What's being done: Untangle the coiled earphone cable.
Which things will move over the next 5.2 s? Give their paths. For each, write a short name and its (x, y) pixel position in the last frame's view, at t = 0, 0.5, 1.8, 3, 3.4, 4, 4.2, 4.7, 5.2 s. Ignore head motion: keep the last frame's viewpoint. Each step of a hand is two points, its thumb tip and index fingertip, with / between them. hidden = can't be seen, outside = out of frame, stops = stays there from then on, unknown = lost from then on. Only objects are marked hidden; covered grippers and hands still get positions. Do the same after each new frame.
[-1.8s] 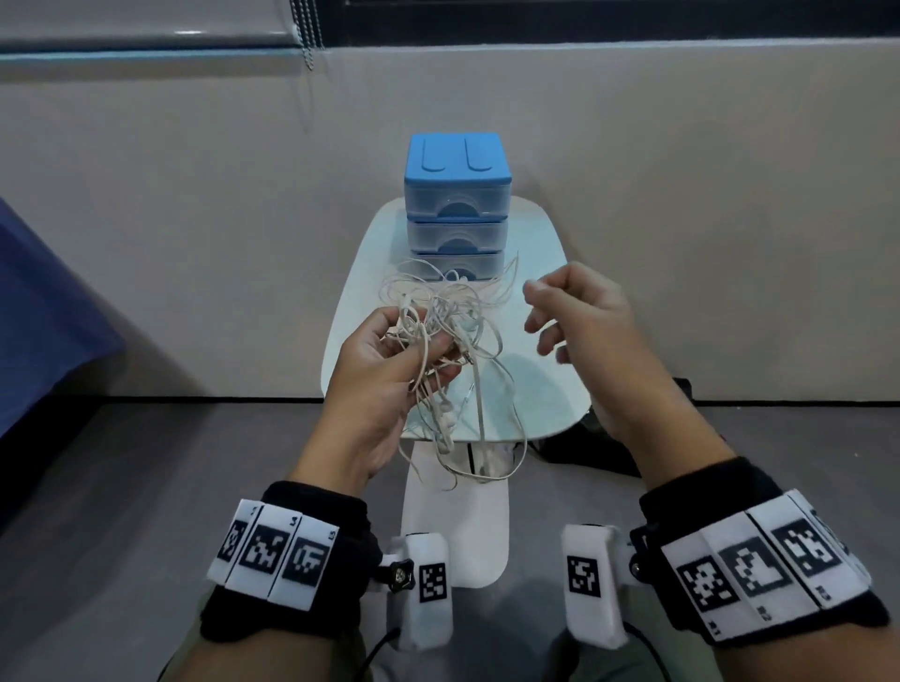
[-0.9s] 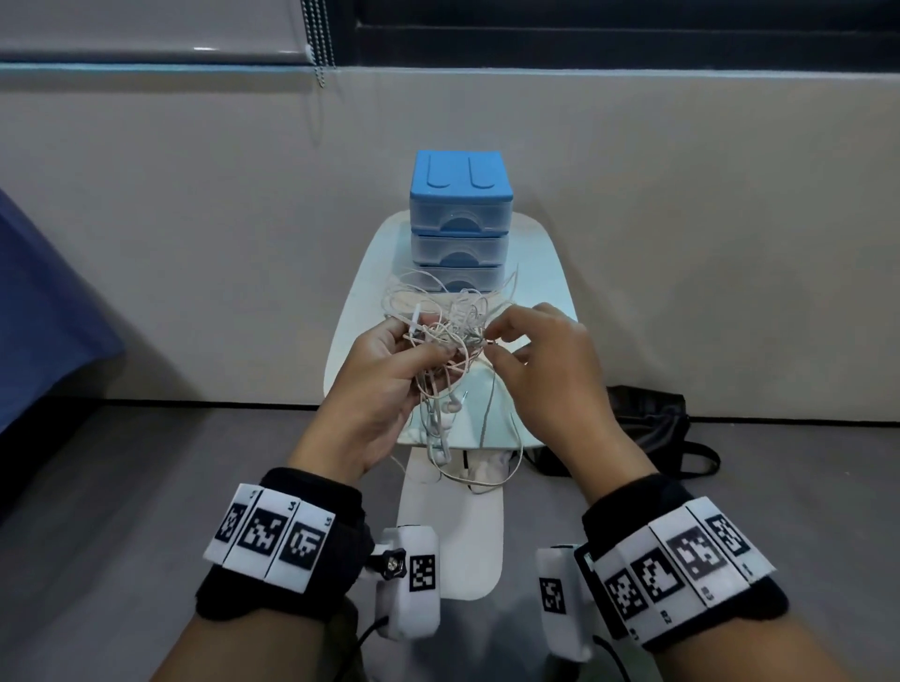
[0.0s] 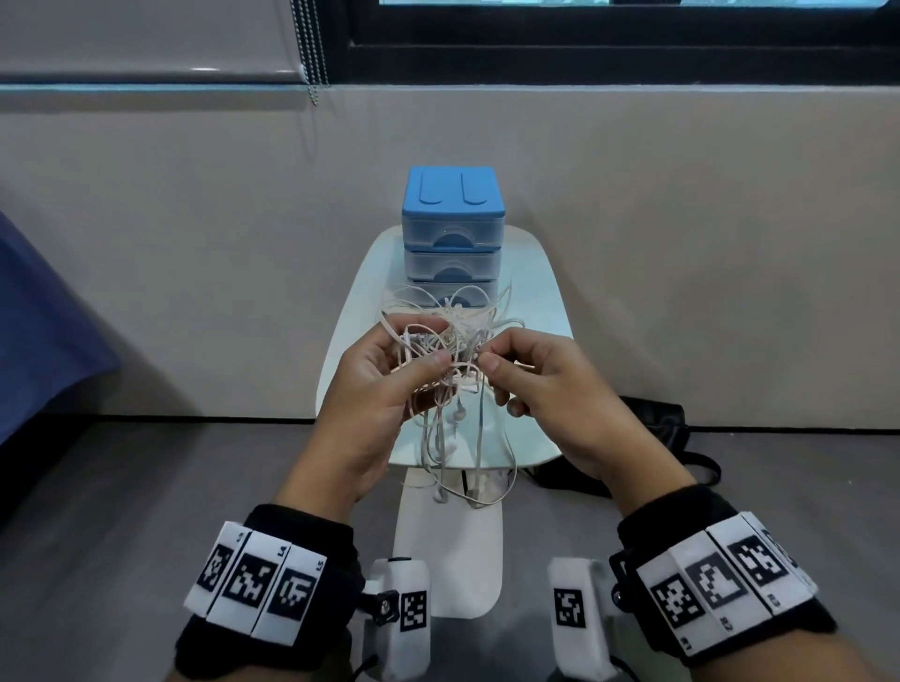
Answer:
tangled bundle of white earphones: (447, 366) (449, 358) (448, 361) (405, 337) (414, 335) (416, 330) (414, 332) (422, 315) (429, 304)
left hand: (447, 359)/(445, 331) (436, 351)/(445, 321) (458, 346)/(447, 330) (393, 312)/(396, 302) (405, 310)/(405, 298) (401, 310)/(401, 296) (407, 305)/(406, 296) (413, 294)/(406, 281) (426, 285)/(423, 268)
right hand: (480, 360)/(482, 373) (489, 373)/(495, 373) (490, 353)/(492, 370) (512, 347)/(508, 372) (474, 387)/(456, 388) (451, 455)/(449, 446) (468, 435)/(480, 441) (480, 399)/(475, 423) (476, 388)/(464, 388)

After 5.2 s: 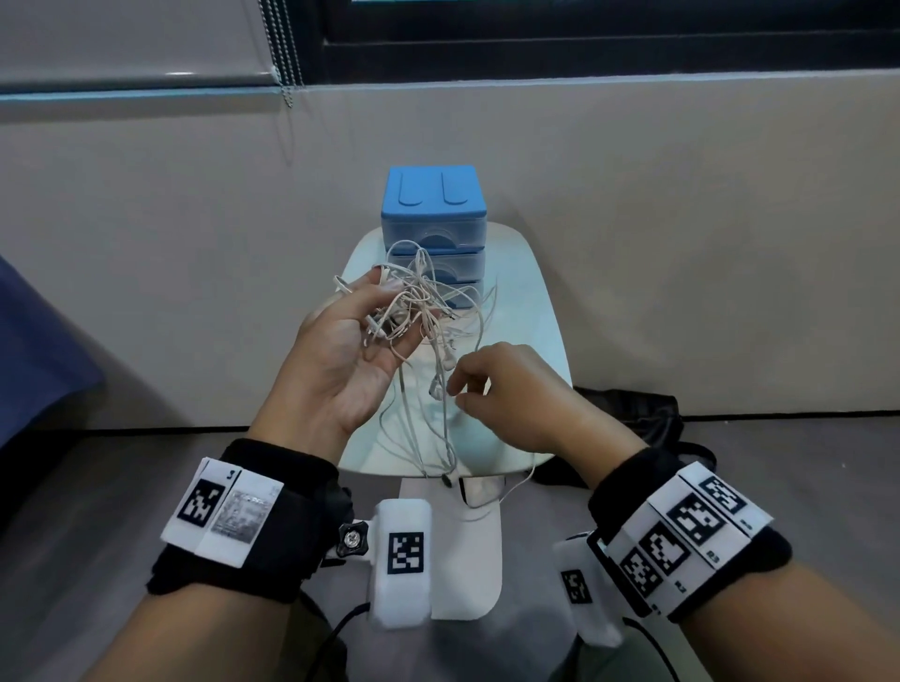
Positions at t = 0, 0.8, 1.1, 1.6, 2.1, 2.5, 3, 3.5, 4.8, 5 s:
tangled bundle of white earphones: (409, 309) (409, 302) (412, 305) (399, 310) (404, 324) (412, 379) (430, 401) (457, 410) (454, 399) (457, 397)
left hand: (403, 291)/(401, 273) (408, 282)/(391, 258) (411, 288)/(394, 263) (397, 289)/(379, 266) (383, 319)/(384, 286) (401, 374)/(392, 336) (432, 388)/(436, 372) (464, 394)/(464, 395) (430, 384)/(446, 387) (432, 383)/(449, 387)
right hand: (462, 393)/(449, 393) (470, 412)/(481, 429) (448, 425)/(477, 439) (451, 409)/(446, 366) (439, 381)/(453, 357) (443, 406)/(448, 413) (455, 419)/(448, 402) (495, 400)/(494, 394) (551, 319)/(561, 336) (524, 360)/(530, 315)

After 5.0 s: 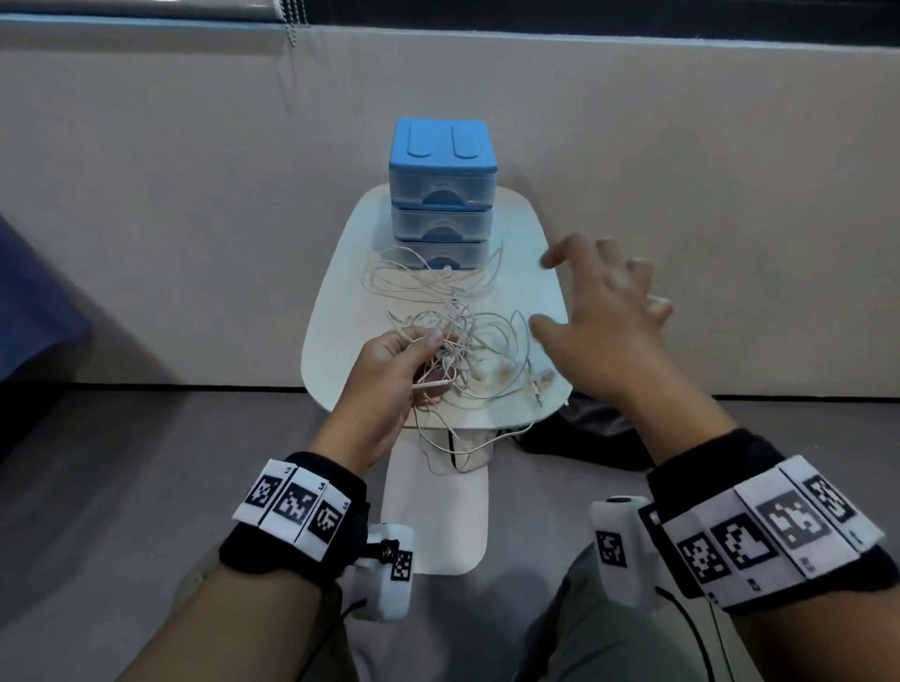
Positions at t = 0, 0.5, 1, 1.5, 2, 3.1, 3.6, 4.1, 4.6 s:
tangled bundle of white earphones: (461, 352) (444, 356) (439, 368) (442, 368) (444, 369) (464, 314) (457, 180) (471, 310) (452, 305)
left hand: (437, 337)/(455, 342) (427, 328)/(450, 335) (424, 331)/(447, 344) (433, 336)/(455, 340) (430, 336)/(454, 339) (458, 317)/(454, 304) (441, 191)/(431, 131) (455, 335)/(473, 332) (422, 311)/(419, 321)
right hand: (532, 315)/(541, 271) (477, 367)/(475, 379) (447, 348)/(430, 354) (447, 344)/(446, 338) (446, 347)/(439, 337) (495, 165)/(490, 190) (548, 61)/(541, 49) (538, 145)/(533, 134) (619, 94)/(567, 73)

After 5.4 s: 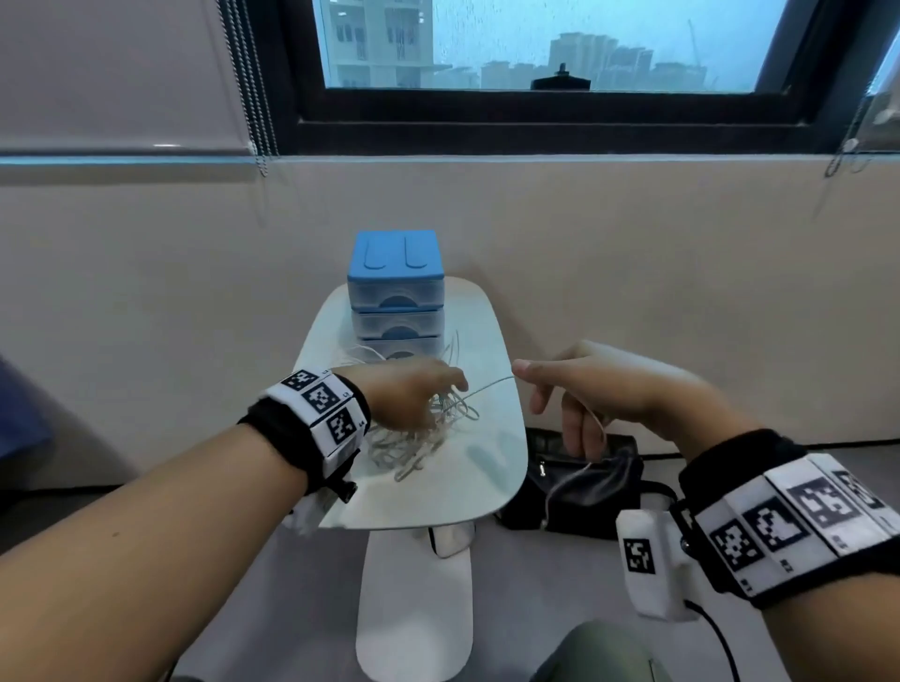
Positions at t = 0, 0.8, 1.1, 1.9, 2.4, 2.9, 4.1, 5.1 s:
tangled bundle of white earphones: (419, 429) (392, 452) (405, 453) (406, 466) (416, 465) (418, 465) (394, 465) (408, 449)
left hand: (431, 414)/(464, 385) (397, 420)/(397, 408) (409, 420)/(408, 416) (376, 422)/(408, 422) (406, 449)/(419, 431) (415, 441)/(428, 427) (401, 403)/(408, 406) (419, 384)/(425, 389)
right hand: (514, 368)/(542, 410) (416, 425)/(426, 451) (428, 419)/(435, 442) (434, 442)/(419, 435) (441, 446)/(433, 444) (434, 449)/(432, 450) (408, 414)/(418, 421) (426, 331)/(428, 349)

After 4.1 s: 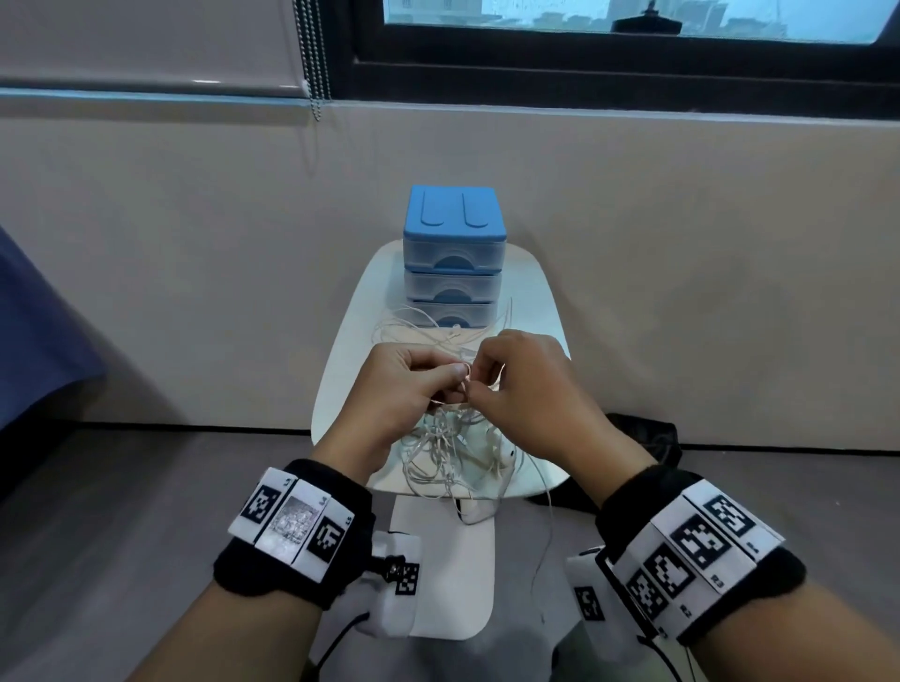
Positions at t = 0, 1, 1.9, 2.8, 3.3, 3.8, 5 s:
tangled bundle of white earphones: (450, 433) (467, 419) (458, 407) (452, 410) (453, 411) (455, 416) (445, 420)
left hand: (460, 370)/(466, 374) (481, 352)/(486, 358) (474, 344)/(454, 370) (474, 350)/(461, 379) (467, 361)/(478, 346) (464, 375)/(467, 368) (472, 357)/(468, 370)
right hand: (468, 383)/(478, 390) (495, 295)/(497, 314) (596, 254)/(583, 193) (619, 291)/(596, 259) (523, 343)/(524, 351) (528, 320)/(529, 327) (514, 315)/(520, 293)

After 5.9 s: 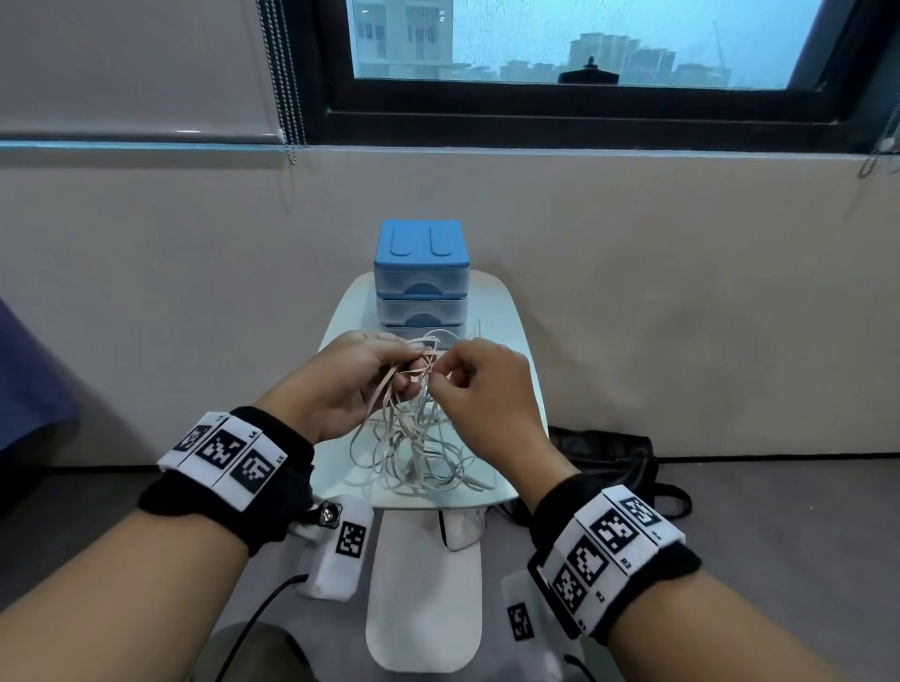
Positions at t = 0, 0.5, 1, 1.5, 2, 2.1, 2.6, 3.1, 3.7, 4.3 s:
tangled bundle of white earphones: (416, 426) (447, 373) (435, 374) (430, 404) (421, 438) (420, 437) (435, 347) (435, 386) (430, 417) (429, 432)
left hand: (420, 355)/(429, 358) (446, 318)/(452, 327) (424, 316)/(449, 282) (435, 337)/(431, 341) (426, 371)/(436, 374) (429, 366)/(438, 367) (442, 287)/(441, 306) (446, 315)/(447, 335) (435, 377)/(440, 377) (409, 423)/(414, 386)
right hand: (436, 377)/(437, 385) (487, 316)/(488, 317) (461, 283)/(450, 285) (495, 244)/(502, 277) (527, 234)/(531, 255) (508, 255)/(529, 284) (446, 245)/(442, 269) (455, 309)/(477, 311) (562, 231)/(562, 248) (495, 387)/(519, 400)

